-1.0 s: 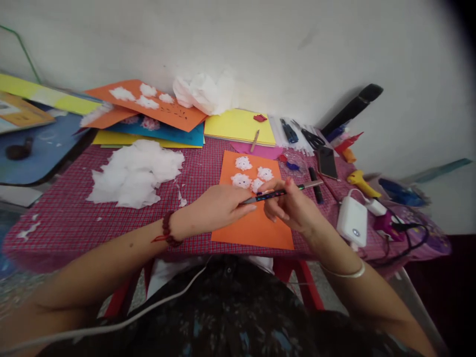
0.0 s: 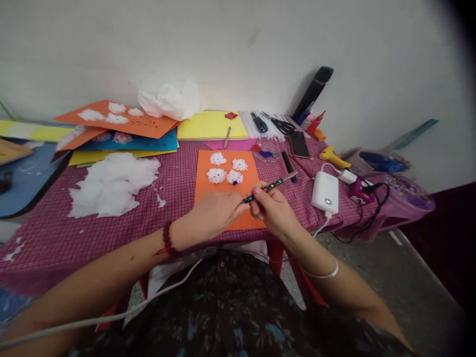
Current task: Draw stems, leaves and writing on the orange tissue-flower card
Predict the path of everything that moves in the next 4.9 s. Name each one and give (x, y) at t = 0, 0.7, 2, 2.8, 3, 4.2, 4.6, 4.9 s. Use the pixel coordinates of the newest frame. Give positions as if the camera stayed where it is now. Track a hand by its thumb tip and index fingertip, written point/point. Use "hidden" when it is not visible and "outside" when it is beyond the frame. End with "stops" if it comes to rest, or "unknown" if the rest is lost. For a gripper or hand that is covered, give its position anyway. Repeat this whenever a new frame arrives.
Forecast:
slim black patterned pen: (269, 187) (271, 169) (263, 174) (273, 175) (264, 189) (258, 196) (258, 197) (263, 185)
gray pen cap: (240, 203) (208, 195) (204, 192) stops
left hand: (250, 206)/(238, 210) (214, 195)/(203, 205) (209, 191)/(202, 198) stops
right hand: (253, 188)/(252, 197) (265, 161)/(261, 168) (256, 172)/(256, 175) (267, 172)/(266, 174) (258, 187)/(259, 189) (250, 195)/(252, 198) (251, 197)/(252, 200) (257, 184)/(259, 184)

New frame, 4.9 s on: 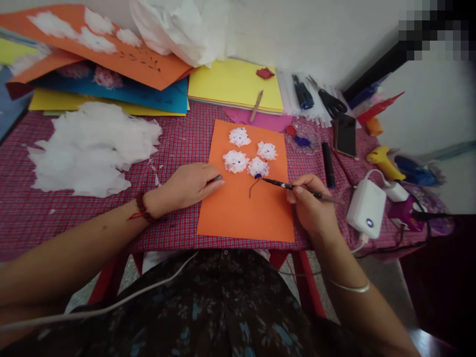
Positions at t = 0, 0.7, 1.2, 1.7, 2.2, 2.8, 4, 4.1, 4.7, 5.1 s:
slim black patterned pen: (299, 189) (268, 173) (274, 180) (289, 194) (312, 218) (313, 220) (316, 224) (321, 227) (313, 220) (313, 210)
gray pen cap: (217, 178) (212, 173) stops
left hand: (223, 181)/(211, 185) (217, 174)/(215, 177) (218, 176)/(216, 180) (218, 176)/(217, 177) stops
right hand: (291, 186)/(292, 186) (265, 170)/(266, 173) (271, 175)/(272, 179) (284, 189)/(284, 193) (304, 214)/(303, 217) (314, 217)/(310, 218) (313, 219)/(312, 222) (313, 218)/(312, 222) (305, 212)/(305, 215) (311, 202)/(309, 205)

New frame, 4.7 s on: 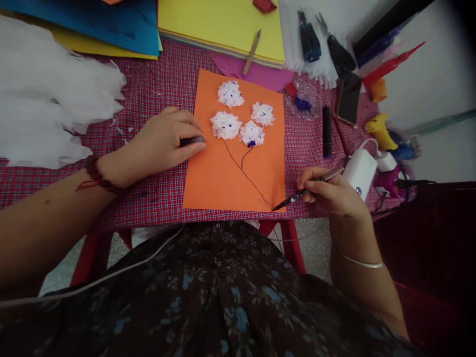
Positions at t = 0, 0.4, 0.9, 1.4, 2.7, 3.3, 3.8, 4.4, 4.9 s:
slim black patterned pen: (307, 189) (309, 179) (280, 91) (264, 103) (267, 98) (265, 97) (268, 98) (245, 125) (224, 131)
gray pen cap: (196, 140) (196, 137) (198, 145) (199, 156) (199, 155) (198, 155) (196, 139) (202, 141) (177, 135)
left hand: (205, 143)/(202, 143) (203, 142)/(202, 143) (200, 143)/(205, 147) (195, 153)/(201, 155) (194, 152)/(201, 155) (195, 152)/(201, 156) (197, 138)/(197, 145) (206, 145)/(205, 146) (173, 87)/(216, 111)
right hand: (300, 182)/(299, 185) (308, 170)/(305, 175) (285, 88)/(281, 90) (266, 96)/(264, 103) (269, 92)/(268, 100) (267, 93)/(266, 102) (272, 93)/(270, 99) (246, 119)/(243, 119) (234, 137)/(218, 125)

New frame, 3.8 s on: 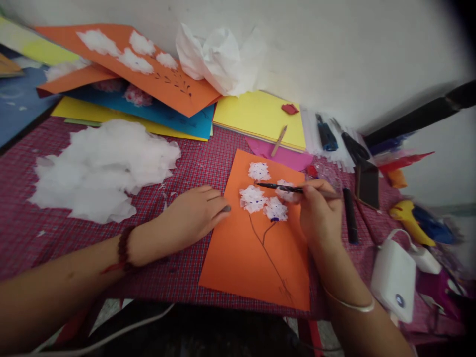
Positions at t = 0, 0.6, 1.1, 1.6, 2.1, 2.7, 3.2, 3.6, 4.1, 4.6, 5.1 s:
orange card with tissue flowers: (261, 225) (261, 225) (261, 225) (261, 225) (261, 225) (261, 225) (278, 226) (295, 163) (283, 131) (300, 129) (281, 143)
slim black patterned pen: (297, 189) (275, 212) (259, 222) (284, 200) hidden hidden hidden hidden hidden hidden hidden
gray pen cap: (226, 209) (232, 214) (216, 216) (243, 189) hidden hidden hidden hidden hidden hidden hidden
left hand: (228, 211)/(225, 213) (236, 220)/(233, 216) (225, 185)/(252, 199) (231, 190)/(240, 185) (232, 204)/(232, 197) (232, 195)/(233, 186) (227, 188)/(222, 182) (214, 155)/(231, 165) (226, 172)/(227, 170) (229, 183)/(229, 180) (235, 190)/(231, 179)
right hand: (301, 187)/(299, 191) (278, 210)/(274, 207) (267, 227)/(253, 215) (306, 209)/(291, 203) (377, 201)/(359, 195) (323, 247)/(320, 229) (312, 225)/(315, 220) (327, 186)/(324, 178) (307, 189)/(299, 181) (301, 189)/(295, 179) (301, 191)/(295, 180)

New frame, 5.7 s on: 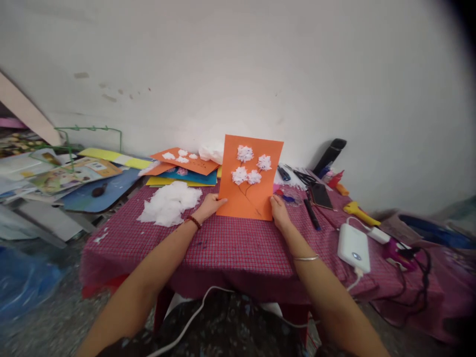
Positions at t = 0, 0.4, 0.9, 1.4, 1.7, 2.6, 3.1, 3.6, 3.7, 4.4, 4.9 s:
orange card with tissue flowers: (249, 178) (248, 179) (253, 177) (244, 183) (243, 181) (238, 185) (245, 197) (247, 201) (245, 199) (245, 187) (243, 185)
left hand: (231, 200)/(228, 203) (226, 202)/(226, 203) (229, 196)/(229, 197) (231, 204)/(229, 201) (230, 205)/(228, 203) (223, 194)/(226, 190) (231, 207)/(233, 202) (232, 198)/(231, 203) (231, 197)/(229, 201) (222, 190)/(219, 198) (220, 188)/(216, 197)
right hand: (269, 196)/(266, 198) (268, 198)/(266, 197) (267, 197)/(266, 198) (266, 197)/(263, 197) (266, 198)/(264, 198) (265, 195)/(262, 196) (264, 199)/(262, 197) (264, 200)/(259, 200) (263, 201)/(259, 200) (261, 201)/(258, 200) (259, 203)/(257, 203)

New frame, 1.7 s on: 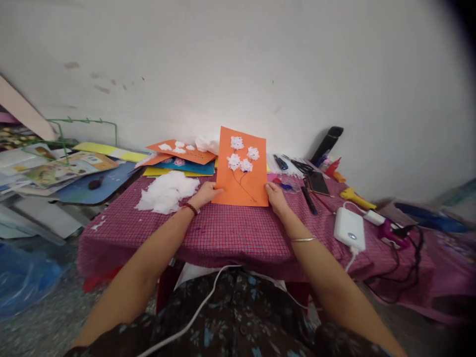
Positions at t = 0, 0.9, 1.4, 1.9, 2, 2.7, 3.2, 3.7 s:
orange card with tissue flowers: (241, 168) (234, 171) (243, 182) (244, 187) (242, 185) (241, 173) stops
left hand: (228, 192)/(226, 191) (221, 182)/(224, 178) (230, 193)/(231, 190) (230, 184)/(229, 191) (229, 183)/(227, 189) (220, 177)/(217, 186) (218, 176)/(214, 184) (220, 174)/(220, 180)

